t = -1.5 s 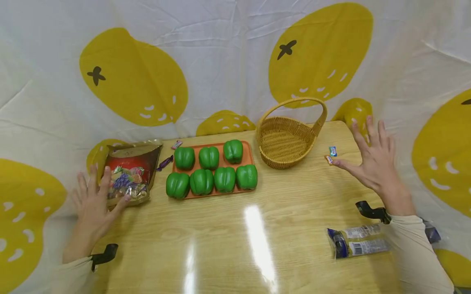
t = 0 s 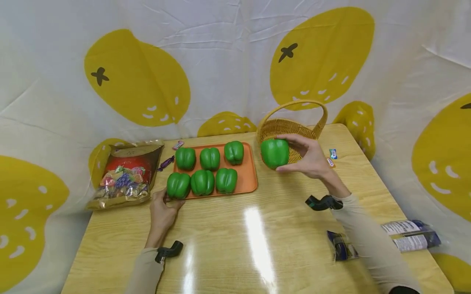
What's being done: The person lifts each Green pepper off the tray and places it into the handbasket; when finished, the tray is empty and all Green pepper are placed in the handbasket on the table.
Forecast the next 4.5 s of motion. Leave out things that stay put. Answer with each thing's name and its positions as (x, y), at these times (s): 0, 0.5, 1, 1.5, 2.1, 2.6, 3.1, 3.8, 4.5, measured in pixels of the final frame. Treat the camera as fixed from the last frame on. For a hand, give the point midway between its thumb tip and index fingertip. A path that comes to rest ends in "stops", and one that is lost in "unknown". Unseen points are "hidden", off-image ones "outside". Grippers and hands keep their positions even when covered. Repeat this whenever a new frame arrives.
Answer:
green bell pepper: (274, 153) (280, 131) (273, 135) (269, 134) stops
green bell pepper: (226, 180) (226, 180) (226, 180) (226, 180) (226, 180) (231, 174) (299, 129) (292, 136) (286, 138)
right hand: (277, 155) (282, 130) (275, 134) (277, 132) (230, 176) (234, 175) (305, 130) (292, 136) (248, 149)

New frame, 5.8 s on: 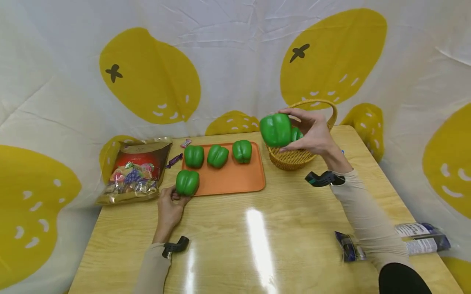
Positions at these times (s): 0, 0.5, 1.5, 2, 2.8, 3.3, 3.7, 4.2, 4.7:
green bell pepper: (275, 130) (290, 139) (283, 150) stops
green bell pepper: (187, 182) (187, 182) (187, 182) (187, 182) (191, 181) (273, 138) (303, 139) (305, 145) (305, 147)
right hand: (281, 135) (293, 140) (285, 128) (205, 167) (191, 183) (279, 140) (308, 141) (309, 147) (313, 132)

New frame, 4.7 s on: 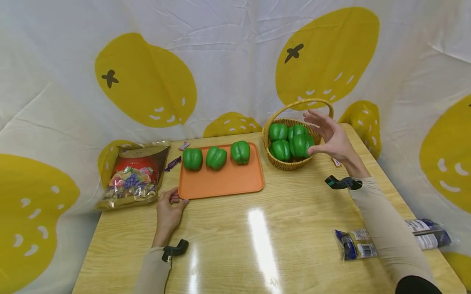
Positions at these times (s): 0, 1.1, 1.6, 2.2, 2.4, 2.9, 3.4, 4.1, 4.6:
green bell pepper: (240, 152) (240, 152) (252, 151) (308, 125) (300, 124) (289, 124) stops
right hand: (309, 132) (238, 150) (255, 152) (311, 125) (303, 123) (290, 123) (288, 126) (258, 150) (215, 155)

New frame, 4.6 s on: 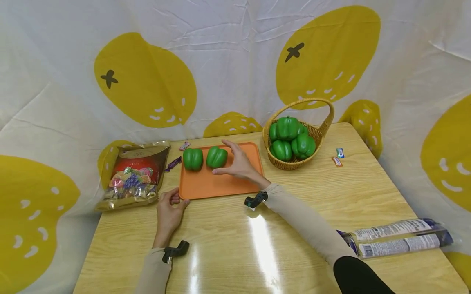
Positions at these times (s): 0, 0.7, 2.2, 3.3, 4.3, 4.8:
green bell pepper: (216, 158) (217, 158) (320, 127) stops
right hand: (216, 155) (214, 158) (327, 128) (327, 127) (326, 127) (233, 151)

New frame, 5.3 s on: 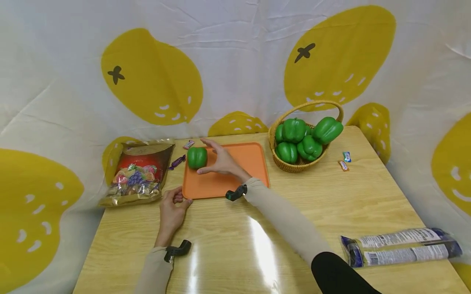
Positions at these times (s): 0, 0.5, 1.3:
green bell pepper: (197, 158) (202, 159) (301, 145)
right hand: (197, 156) (201, 160) (306, 148)

